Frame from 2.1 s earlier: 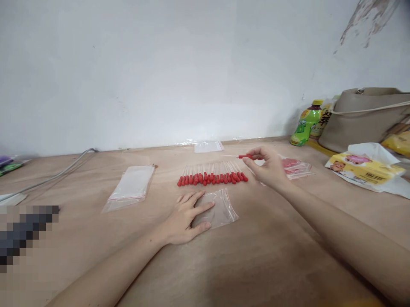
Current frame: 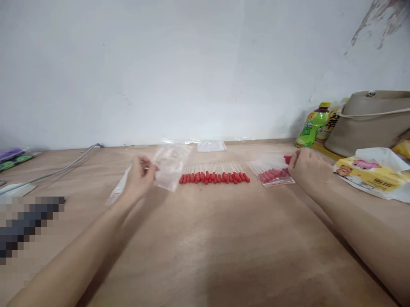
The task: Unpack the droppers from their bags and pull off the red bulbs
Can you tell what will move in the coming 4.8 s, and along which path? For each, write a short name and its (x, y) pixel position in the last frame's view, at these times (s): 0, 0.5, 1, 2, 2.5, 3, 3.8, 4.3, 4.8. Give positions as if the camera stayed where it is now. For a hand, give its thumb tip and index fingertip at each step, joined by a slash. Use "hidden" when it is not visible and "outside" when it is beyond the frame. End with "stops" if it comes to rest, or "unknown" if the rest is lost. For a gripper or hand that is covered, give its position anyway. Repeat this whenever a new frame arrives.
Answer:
empty clear zip bag: (170, 165) (137, 179) (134, 181) stops
clear zip dropper bag: (290, 161) (213, 200) (201, 230) (215, 242) (216, 245) (219, 245) (213, 217) (214, 206) (216, 208)
left hand: (155, 166)/(151, 162) (129, 172)/(127, 178) (206, 205)/(214, 192) (205, 205)/(201, 211) (207, 210)/(200, 211) (207, 208)/(203, 214) (191, 201)/(197, 204) (199, 199)/(205, 196) (206, 208)/(202, 205)
right hand: (296, 155)/(298, 155) (240, 194)/(239, 194) (229, 209)/(222, 217) (215, 201)/(213, 197) (209, 206)/(211, 206) (211, 206)/(210, 209) (217, 213)/(217, 208) (228, 206)/(223, 198) (227, 207)/(224, 198)

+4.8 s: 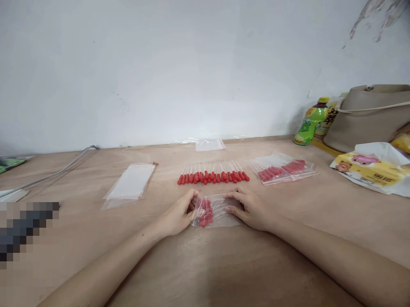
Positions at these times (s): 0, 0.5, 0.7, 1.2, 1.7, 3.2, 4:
bunch of red-bulbed droppers: hidden (206, 205) (205, 206) (179, 190) (156, 169) (175, 177) (175, 176)
left hand: (206, 209)/(202, 206) (199, 210)/(204, 207) (201, 210)/(204, 208) (175, 190)/(176, 185) (152, 169)/(150, 166) (169, 175)/(169, 176) (207, 228)/(213, 218)

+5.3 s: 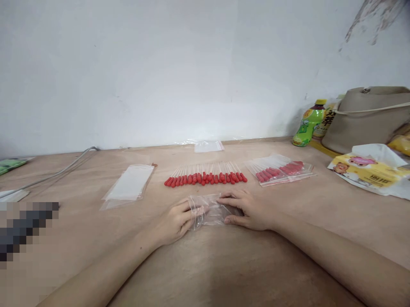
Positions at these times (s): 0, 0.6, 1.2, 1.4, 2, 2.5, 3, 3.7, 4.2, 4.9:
bunch of red-bulbed droppers: (202, 214) (157, 183) (179, 176) (180, 174) (168, 177) (169, 175) (163, 173) (172, 173) (172, 175) (175, 178)
left hand: (195, 218)/(210, 208) (154, 184)/(156, 177) (177, 178)/(182, 177) (185, 180)/(184, 172) (173, 183)/(170, 177) (172, 175)/(167, 171) (164, 179)/(164, 174) (176, 173)/(173, 172) (173, 172)/(172, 173) (193, 227)/(204, 214)

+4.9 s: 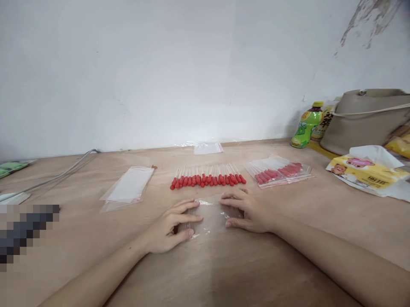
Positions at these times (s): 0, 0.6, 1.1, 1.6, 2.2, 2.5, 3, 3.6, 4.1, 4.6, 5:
clear zip dropper bag: (209, 217) (207, 209) (134, 182) (128, 186) stops
clear zip dropper bag: (265, 171) (263, 170) (267, 168) (229, 211) (205, 222) (199, 226) (197, 234) (197, 236) stops
left hand: (193, 229)/(204, 216) (188, 208)/(189, 207) (122, 185)/(121, 183) (174, 200)/(178, 191) (199, 235)/(211, 219) (204, 217)/(215, 208) (212, 216)/(217, 217) (212, 216)/(215, 218) (211, 216)/(214, 220) (209, 214)/(212, 217) (214, 225)/(209, 226)
right hand: (227, 224)/(219, 204) (261, 182)/(258, 176) (273, 158)/(274, 160) (241, 170)/(246, 176) (224, 216)/(221, 197) (215, 220)/(218, 201) (214, 218)/(217, 202) (215, 222)/(216, 203) (217, 221)/(216, 204) (221, 223)/(216, 224) (221, 222)/(225, 228)

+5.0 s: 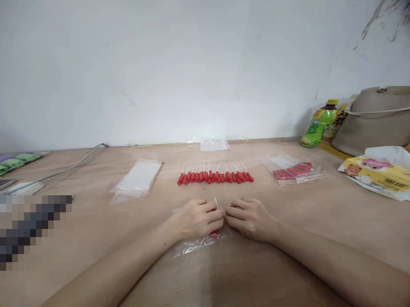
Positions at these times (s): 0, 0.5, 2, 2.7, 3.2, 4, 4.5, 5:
clear zip dropper bag: (204, 231) (200, 225) (213, 208) (213, 207) (214, 204) stops
bunch of red-bulbed droppers: hidden hidden (220, 202) (230, 199) (251, 158) (235, 170) (230, 168) (228, 172)
left hand: (221, 220)/(216, 221) (214, 210)/(214, 210) (211, 219)/(213, 193) (209, 216)/(211, 193) (209, 214)/(211, 194) unknown
right hand: (229, 218)/(232, 224) (229, 221)/(226, 224) (223, 207)/(217, 202) (233, 195)/(234, 193) (256, 158)/(261, 154) (219, 174)/(214, 170) (228, 167)/(222, 163) (221, 170)/(218, 166)

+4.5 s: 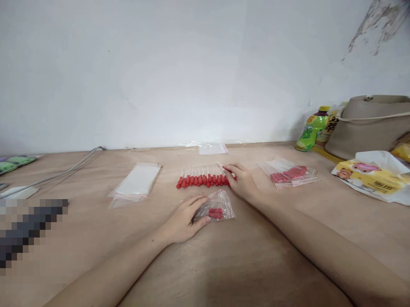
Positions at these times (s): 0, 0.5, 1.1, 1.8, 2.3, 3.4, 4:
clear zip dropper bag: (213, 207) (213, 207) (213, 211) (214, 217) (215, 218) (213, 216) (212, 216)
bunch of red-bulbed droppers: (212, 213) (212, 213) (212, 213) (220, 215) (233, 205) (232, 175) (230, 175)
left hand: (209, 218)/(212, 199) (209, 218)/(212, 197) (210, 219)/(212, 198) (212, 234)/(216, 201) (212, 235)/(215, 200) (213, 244)/(227, 219) (213, 247)/(227, 218)
right hand: (227, 171)/(221, 167) (220, 174)/(217, 170) (224, 213)/(221, 214) (228, 220)/(228, 215) (238, 208)/(236, 201) (235, 181)/(229, 175) (235, 223)/(228, 212)

